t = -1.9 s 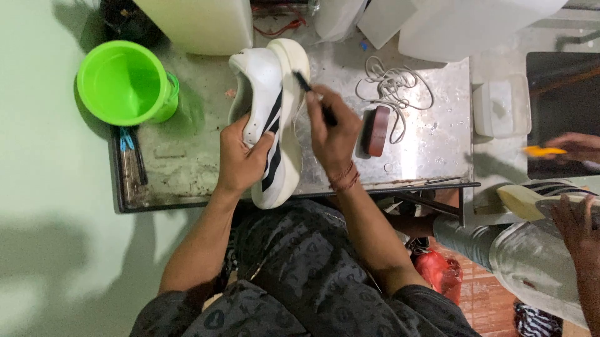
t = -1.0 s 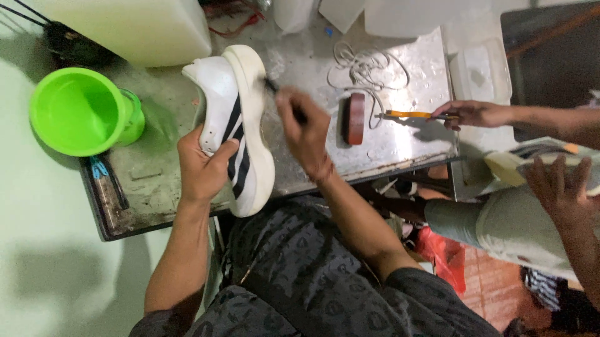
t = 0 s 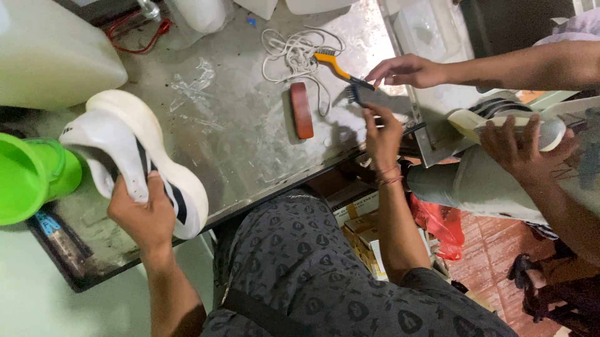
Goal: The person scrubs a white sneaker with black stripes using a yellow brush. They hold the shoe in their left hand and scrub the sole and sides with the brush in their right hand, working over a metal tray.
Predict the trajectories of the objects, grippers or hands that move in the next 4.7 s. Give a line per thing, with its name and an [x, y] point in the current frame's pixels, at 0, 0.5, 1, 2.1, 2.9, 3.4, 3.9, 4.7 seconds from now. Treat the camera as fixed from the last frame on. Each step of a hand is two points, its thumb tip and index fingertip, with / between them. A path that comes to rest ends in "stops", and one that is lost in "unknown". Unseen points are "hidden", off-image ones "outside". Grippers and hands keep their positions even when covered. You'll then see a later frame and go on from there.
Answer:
white sneaker with black stripes: [141, 159] [161, 156] [161, 142] [137, 148] [127, 153] [134, 176] [143, 173] [107, 150]
yellow brush with black grip: [339, 70] [339, 70] [339, 70] [339, 70] [339, 70] [369, 65] [435, 33] [415, 58]
reddish-brown wooden block brush: [301, 110] [301, 110] [301, 110] [313, 114] [292, 127] [298, 131] stops
left hand: [152, 172]/[150, 178] [168, 170]/[174, 178] [169, 149]/[171, 161] [137, 153]/[144, 157] [149, 162]/[140, 156] [158, 183]/[160, 184] [160, 187]/[156, 202] [135, 172]/[139, 181]
right hand: [367, 110]/[365, 104] [421, 90]/[424, 92] [334, 129]/[338, 113] [321, 102]/[308, 103] [294, 123]/[309, 108] [378, 74]/[377, 69] [442, 39]/[444, 41] [423, 74]/[421, 77]

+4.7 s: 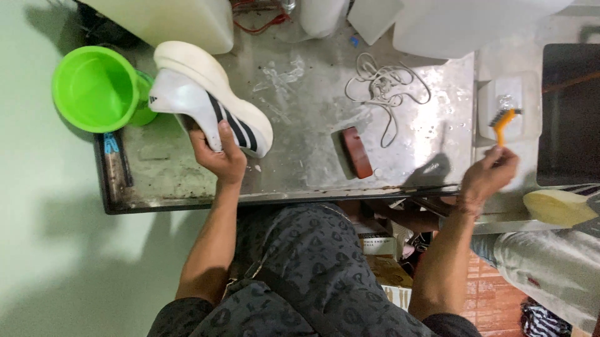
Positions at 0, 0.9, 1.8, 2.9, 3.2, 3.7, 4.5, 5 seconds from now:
white sneaker with black stripes: [208, 98] [221, 112] [242, 109] [220, 105] [221, 109] [226, 112] [237, 120] [252, 128]
yellow brush with black grip: [501, 131] [309, 112] [275, 119] [338, 122] [341, 137] [297, 132] [262, 111] [277, 99]
left hand: [221, 127]/[218, 136] [225, 109]/[218, 112] [210, 97]/[214, 84] [183, 89]/[191, 88] [168, 99]/[180, 85] [215, 94]/[210, 99] [216, 91]/[212, 97] [237, 92]/[233, 97]
right hand: [501, 148]/[497, 150] [317, 127]/[313, 116] [292, 142]/[285, 127] [345, 138]/[344, 125] [351, 153]/[347, 144] [307, 148]/[306, 135] [279, 135]/[274, 117] [293, 123]/[287, 107]

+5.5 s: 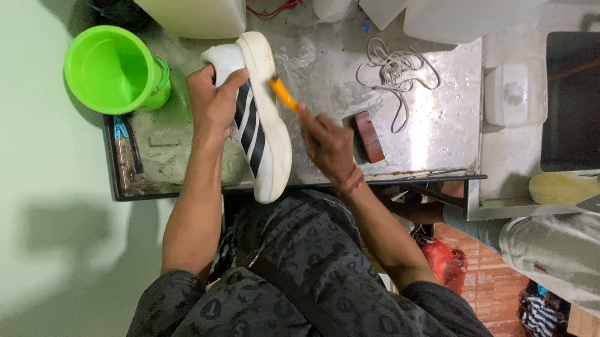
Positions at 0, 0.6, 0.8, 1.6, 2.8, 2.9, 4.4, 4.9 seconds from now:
yellow brush with black grip: [288, 99] [290, 92] [290, 97] [293, 82] [289, 79] [286, 86] [280, 104] [279, 108]
right hand: [305, 120]/[296, 106] [307, 116]/[299, 102] [307, 119]/[299, 108] [307, 109]/[301, 94] [305, 109]/[298, 100] [304, 110]/[297, 101] [295, 127]/[289, 116] [298, 130]/[290, 118]

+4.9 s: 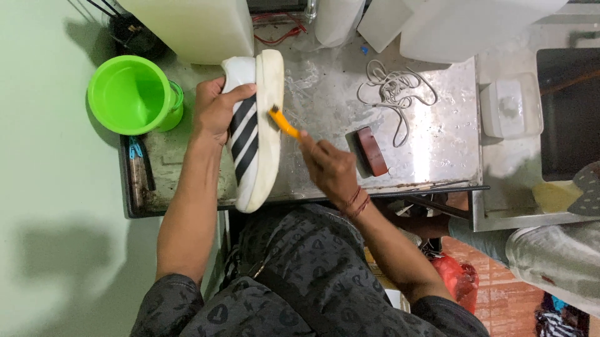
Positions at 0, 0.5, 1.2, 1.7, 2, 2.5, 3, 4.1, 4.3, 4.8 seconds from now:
white sneaker with black stripes: [255, 129] [256, 130] [253, 118] [263, 130] [265, 130] [260, 128] [273, 129] [282, 130] [277, 124] [283, 129]
yellow brush with black grip: [287, 126] [291, 118] [287, 139] [298, 98] [298, 96] [295, 118] [313, 99] [330, 92] [321, 113] [326, 110]
left hand: [256, 88]/[247, 88] [260, 89]/[252, 89] [257, 80]/[250, 79] [266, 87]/[259, 86] [270, 86]/[262, 87] [260, 83]/[252, 85] [278, 88]/[270, 89] [287, 90]/[276, 97] [280, 86]/[268, 90] [287, 95]/[277, 101]
right hand: [305, 146]/[298, 135] [313, 136]/[304, 127] [308, 156]/[302, 137] [315, 119]/[309, 110] [317, 115]/[311, 110] [310, 137]/[305, 130] [325, 123]/[323, 115] [337, 121]/[338, 107] [329, 142]/[330, 128] [334, 136]/[335, 124]

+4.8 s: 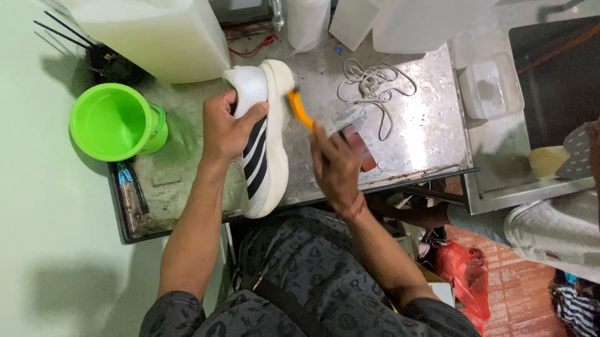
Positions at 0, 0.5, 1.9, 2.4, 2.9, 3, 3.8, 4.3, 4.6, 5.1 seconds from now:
white sneaker with black stripes: [264, 137] [263, 133] [258, 132] [250, 131] [248, 138] [250, 138] [250, 132] [249, 139] [250, 132] [256, 126]
yellow brush with black grip: [302, 112] [299, 93] [298, 83] [287, 113] [287, 109] [289, 92] [284, 108] [284, 120] [280, 125] [282, 97]
left hand: [264, 102]/[254, 110] [262, 101]/[255, 110] [259, 99]/[249, 107] [253, 85]/[245, 89] [253, 95]/[244, 96] [253, 94]/[245, 96] [248, 90]/[242, 91] [248, 96]/[241, 98] [249, 91]/[241, 97] [254, 95]/[251, 103]
right hand: [314, 137]/[313, 125] [308, 121]/[305, 109] [310, 110]/[309, 93] [301, 137]/[296, 125] [301, 133]/[298, 123] [303, 119]/[300, 104] [298, 135]/[295, 121] [299, 144]/[296, 131] [293, 149]/[291, 135] [293, 124]/[292, 109]

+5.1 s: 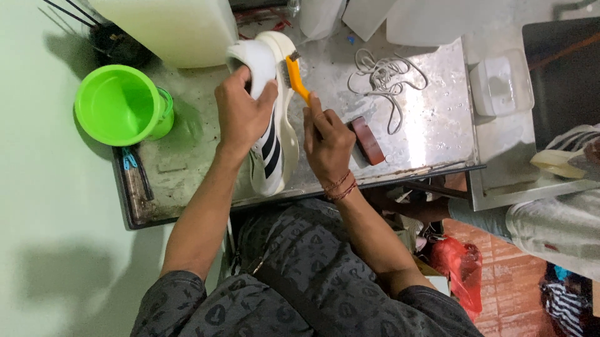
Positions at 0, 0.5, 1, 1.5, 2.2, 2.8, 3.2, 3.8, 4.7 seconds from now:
white sneaker with black stripes: [270, 112] [268, 103] [259, 99] [252, 107] [249, 111] [249, 114] [246, 102] [256, 97] [259, 107]
yellow brush with black grip: [298, 82] [295, 87] [291, 85] [293, 109] [273, 97] [272, 79] [281, 85] [288, 75] [289, 82]
left hand: [269, 80]/[266, 88] [270, 82]/[267, 78] [257, 83]/[244, 70] [248, 91]/[240, 88] [242, 98]/[243, 104] [240, 102]/[237, 108] [236, 88]/[233, 93] [255, 97]/[253, 95] [261, 99]/[257, 102]
right hand: [308, 111]/[309, 96] [304, 119]/[305, 103] [301, 120]/[303, 102] [302, 133]/[303, 115] [289, 126]/[283, 108] [292, 110]/[285, 92] [299, 116]/[294, 98] [305, 109]/[301, 88] [302, 115]/[298, 95]

